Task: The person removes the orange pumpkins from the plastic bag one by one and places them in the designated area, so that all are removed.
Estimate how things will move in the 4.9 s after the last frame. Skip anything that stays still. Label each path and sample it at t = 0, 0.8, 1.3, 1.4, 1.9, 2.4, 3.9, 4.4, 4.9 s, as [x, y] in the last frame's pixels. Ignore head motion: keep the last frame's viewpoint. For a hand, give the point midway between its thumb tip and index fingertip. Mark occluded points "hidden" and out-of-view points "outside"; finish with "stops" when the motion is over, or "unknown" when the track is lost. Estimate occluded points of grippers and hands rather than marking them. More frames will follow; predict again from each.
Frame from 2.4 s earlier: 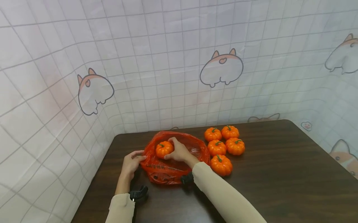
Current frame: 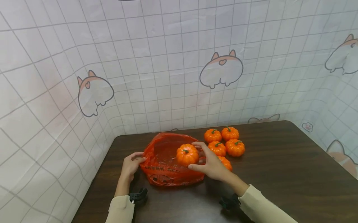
small orange pumpkin: [187, 155] [205, 151] [218, 149] [220, 148] [235, 148] [242, 154] [242, 164] stops
right hand: [189, 152] [206, 150] [219, 147] [222, 146] [236, 147] [242, 152] [242, 161] stops

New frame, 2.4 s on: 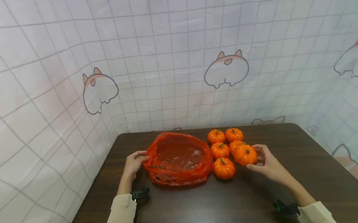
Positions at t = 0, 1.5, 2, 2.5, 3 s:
small orange pumpkin: [246, 155] [245, 166] stops
right hand: [246, 154] [246, 163] stops

